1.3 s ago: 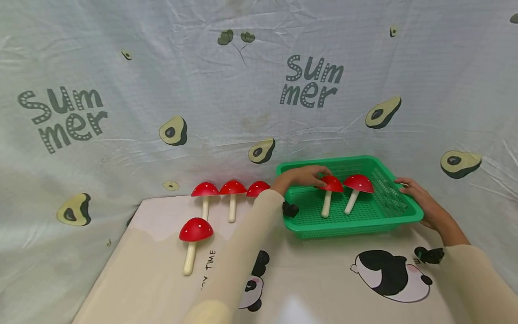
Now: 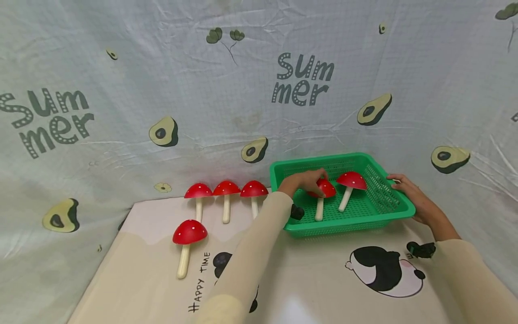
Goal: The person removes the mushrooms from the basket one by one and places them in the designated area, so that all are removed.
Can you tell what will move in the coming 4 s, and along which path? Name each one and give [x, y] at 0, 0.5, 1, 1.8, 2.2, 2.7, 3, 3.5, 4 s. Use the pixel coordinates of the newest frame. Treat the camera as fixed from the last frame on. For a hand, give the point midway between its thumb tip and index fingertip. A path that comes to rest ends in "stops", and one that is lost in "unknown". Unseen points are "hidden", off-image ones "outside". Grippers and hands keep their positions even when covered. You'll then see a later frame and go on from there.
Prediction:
red-capped toy mushroom: [322, 194] [320, 185] [313, 178] [296, 180] [283, 186] [274, 192] [270, 194] [255, 202] [248, 205]
left hand: [324, 187] [323, 181] [312, 172] [293, 171] [281, 178] [273, 185] [268, 187] [258, 195] [250, 198]

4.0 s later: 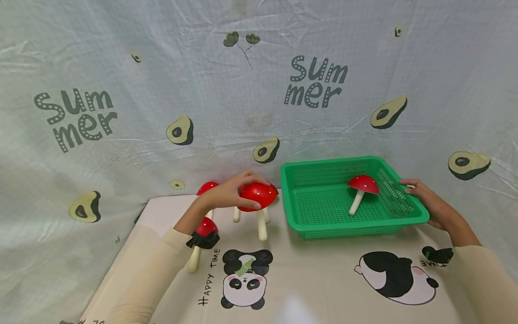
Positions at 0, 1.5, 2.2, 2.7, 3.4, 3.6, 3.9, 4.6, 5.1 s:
red-capped toy mushroom: [259, 203] [233, 220] [231, 228] stops
left hand: [261, 197] [238, 214] [234, 222] [232, 228] [234, 227] [235, 226] [236, 225] [237, 215] [245, 210]

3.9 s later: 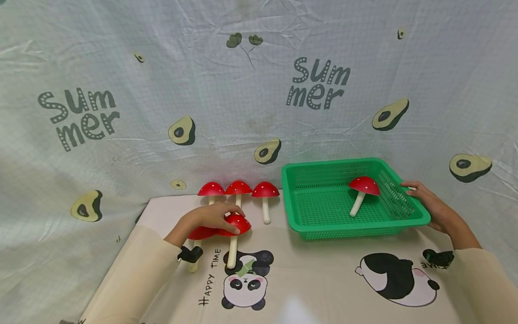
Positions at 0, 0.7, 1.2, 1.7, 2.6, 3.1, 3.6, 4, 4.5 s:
left hand: [237, 226] [239, 216] [247, 210] [258, 204] [312, 191] [329, 188] [342, 183] [340, 184] [347, 182]

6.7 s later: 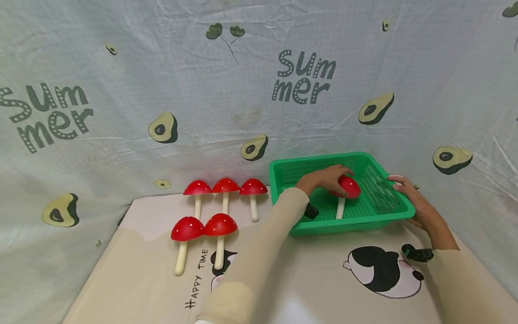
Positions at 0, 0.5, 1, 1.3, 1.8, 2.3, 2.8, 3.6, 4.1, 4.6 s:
red-capped toy mushroom: [345, 193] [331, 176] [319, 175] [313, 173] [299, 182] [279, 189] [260, 191] [253, 213] [252, 223] [255, 230]
left hand: [347, 184] [333, 171] [321, 168] [315, 165] [303, 175] [283, 182] [263, 185] [254, 206] [256, 216] [259, 223]

